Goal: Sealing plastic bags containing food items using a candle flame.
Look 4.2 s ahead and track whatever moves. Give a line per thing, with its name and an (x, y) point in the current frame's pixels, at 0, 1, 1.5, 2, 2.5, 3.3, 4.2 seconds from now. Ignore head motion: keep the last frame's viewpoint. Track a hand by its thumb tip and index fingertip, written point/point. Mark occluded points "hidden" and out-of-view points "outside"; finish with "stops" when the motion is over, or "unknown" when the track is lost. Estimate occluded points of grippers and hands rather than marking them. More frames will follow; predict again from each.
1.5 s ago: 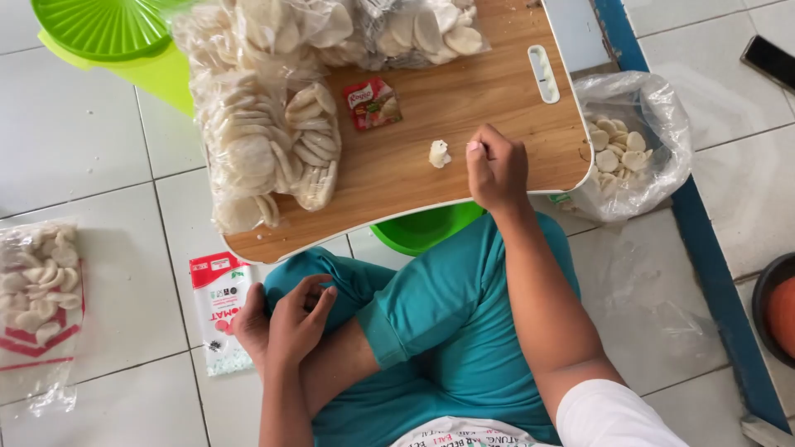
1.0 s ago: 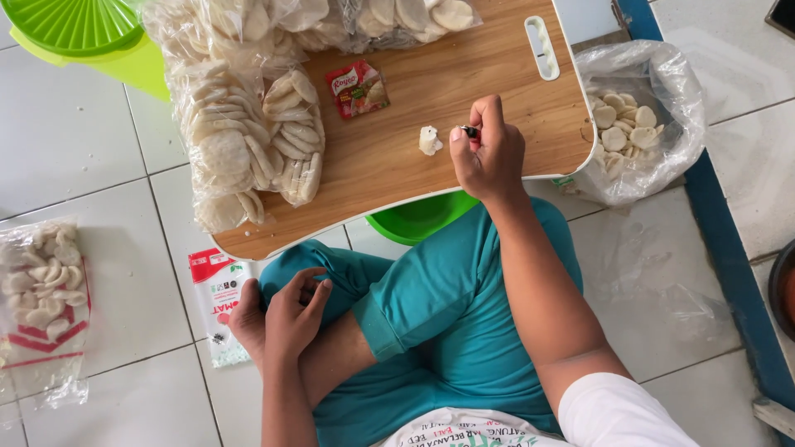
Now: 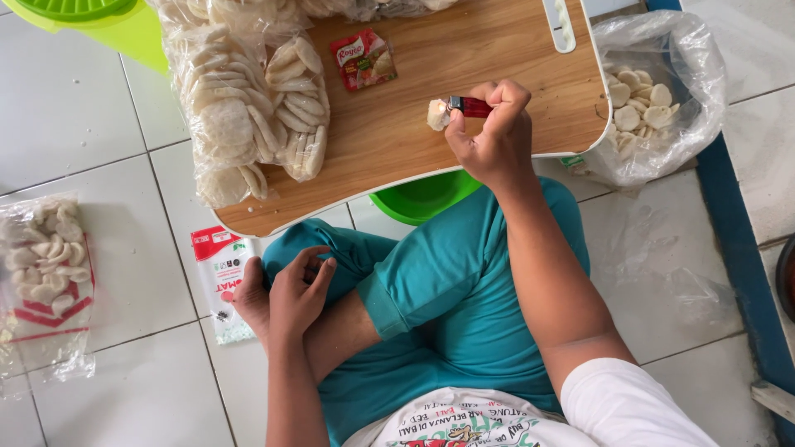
red lighter: (470, 107) (477, 104) (538, 106) (508, 150) (542, 121) (520, 90) (521, 181)
left hand: (333, 261)/(330, 251) (337, 261)/(333, 250) (332, 265)/(330, 257) (341, 270)/(332, 260) (350, 263)/(338, 254) (348, 250)/(333, 254) (336, 252)/(329, 254)
right hand: (458, 113)/(491, 101) (459, 110)/(498, 97) (522, 109)/(533, 81) (485, 135)/(500, 150) (530, 124)/(536, 106) (516, 98)/(545, 85) (527, 197)/(522, 182)

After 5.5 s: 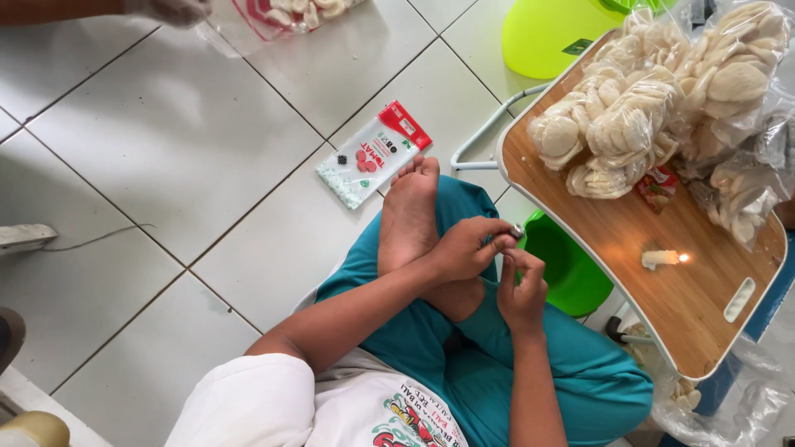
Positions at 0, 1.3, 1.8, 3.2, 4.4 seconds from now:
red lighter: (512, 232) (380, 150) (316, 135) (323, 146) (323, 146)
left hand: (515, 237)/(516, 234) (392, 148)/(404, 177) (318, 143)/(312, 142) (459, 205)/(467, 187) (466, 267)/(449, 282)
right hand: (508, 255)/(514, 257) (488, 251)/(490, 244) (480, 250)/(487, 246) (492, 271)/(496, 267) (515, 345)/(526, 366)

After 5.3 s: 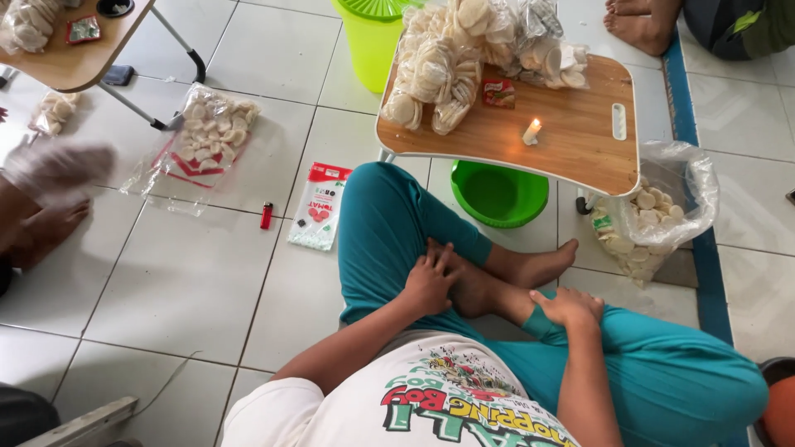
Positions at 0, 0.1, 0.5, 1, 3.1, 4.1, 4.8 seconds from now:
left hand: (450, 301)/(456, 268) (452, 308)/(447, 292) (461, 314)/(450, 300) (428, 271)/(442, 252) (288, 327)/(277, 346) (446, 194)/(417, 179) (430, 178)/(403, 168)
right hand: (531, 288)/(560, 295) (529, 286)/(558, 291) (481, 268)/(510, 261) (474, 269)/(473, 256) outside/(552, 444) (554, 201)/(591, 193) (533, 201)/(561, 197)

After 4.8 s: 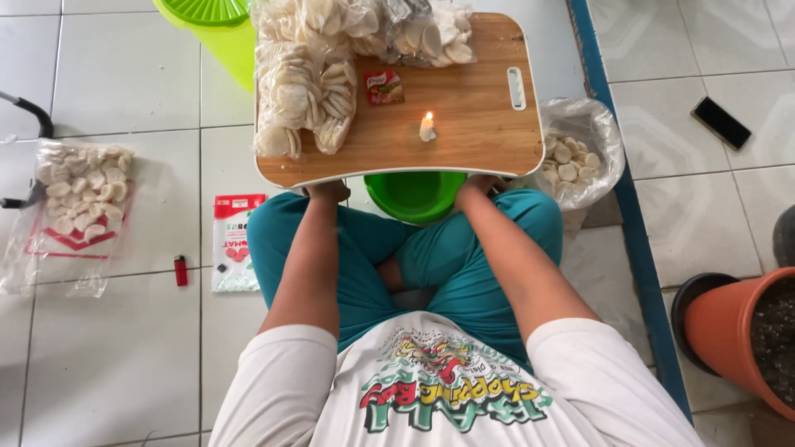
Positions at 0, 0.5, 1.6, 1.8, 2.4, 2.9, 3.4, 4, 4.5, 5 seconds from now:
small clear bag of white crackers: (447, 38) (447, 38) (447, 38) (447, 38) (447, 38) (453, 37) (524, 19) (408, 223) (411, 249) (415, 244)
left hand: (357, 198)/(329, 190) (351, 197)/(323, 192) (341, 199)/(314, 194) (345, 199)/(319, 197) (403, 243)/(383, 222) (400, 236)/(377, 220) (396, 235)/(375, 221) (392, 216)/(405, 193) (411, 240)/(417, 238) (397, 229)/(369, 202)
right hand: (462, 199)/(490, 186) (460, 202)/(486, 193) (467, 194)/(476, 188) (455, 202)/(475, 197) (486, 112)/(482, 124) (459, 49)/(476, 69) (520, 43)/(536, 42) (423, 267)/(438, 241) (432, 245)/(431, 239) (441, 241)/(441, 242)

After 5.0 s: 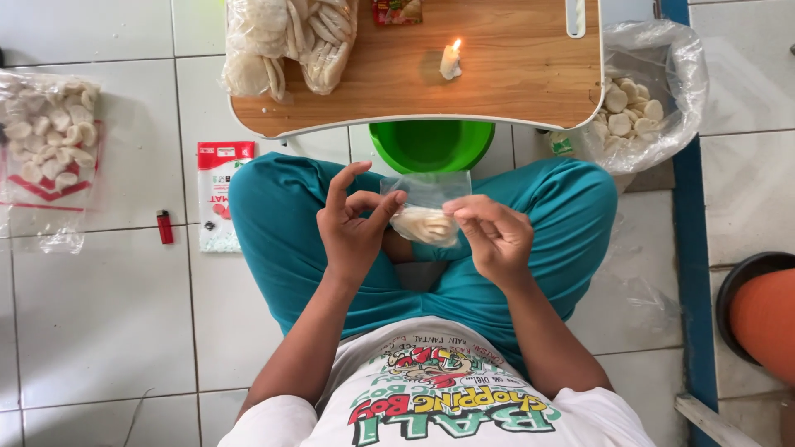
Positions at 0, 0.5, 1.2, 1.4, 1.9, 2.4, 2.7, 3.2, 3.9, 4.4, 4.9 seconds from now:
small clear bag of white crackers: (425, 217) (426, 213) (427, 221) (426, 222) (429, 207) (438, 106) (432, 113) (426, 112) (423, 111) (430, 104) (442, 100)
left hand: (402, 198)/(367, 163) (426, 220)/(422, 207) (416, 214)/(415, 209) (418, 216)/(417, 213) (414, 161)/(412, 168) (405, 52)/(415, 62) (391, 71)/(404, 78) (383, 72)/(397, 81) (377, 76)/(384, 90) (385, 63)/(391, 83) (404, 56)/(410, 78)
right hand: (457, 212)/(457, 214) (444, 216)/(446, 207) (448, 212)/(449, 208) (449, 214)/(450, 210) (463, 165)/(460, 164) (478, 45)/(460, 60) (457, 60)/(452, 68) (456, 52)/(449, 57) (442, 47)/(443, 55) (452, 46)/(453, 55) (472, 41)/(471, 51)

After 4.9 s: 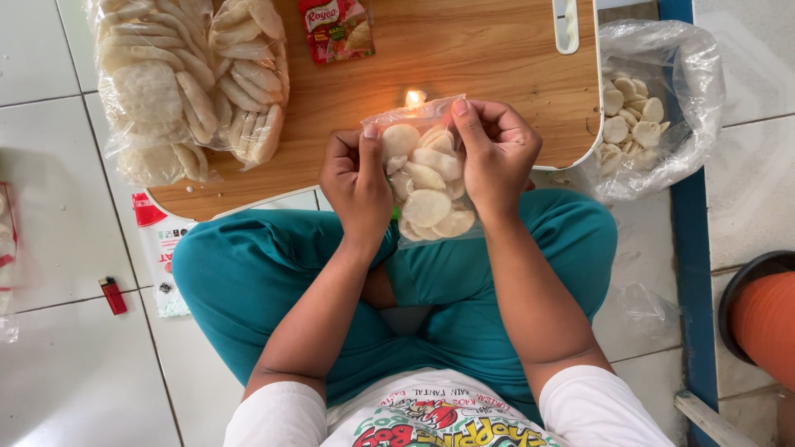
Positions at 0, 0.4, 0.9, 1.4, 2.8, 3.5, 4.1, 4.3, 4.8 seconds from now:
small clear bag of white crackers: (424, 174) (448, 177) (457, 182) (431, 182) (455, 181) (427, 234) (458, 336) (470, 355) (423, 339)
left hand: (368, 128)/(379, 150) (397, 121)/(405, 146) (412, 116)/(418, 142) (374, 122)/(385, 149) (399, 117)/(406, 144) (391, 202)/(367, 157) (463, 297)/(464, 293) (426, 310)/(437, 304) (389, 286)/(396, 284)
right hand: (459, 99)/(458, 109) (488, 103)/(487, 113) (503, 107)/(504, 118) (462, 101)/(463, 115) (498, 99)/(496, 111) (476, 164)/(471, 167) (449, 296)/(446, 276) (461, 319)/(459, 314) (441, 308)/(435, 301)

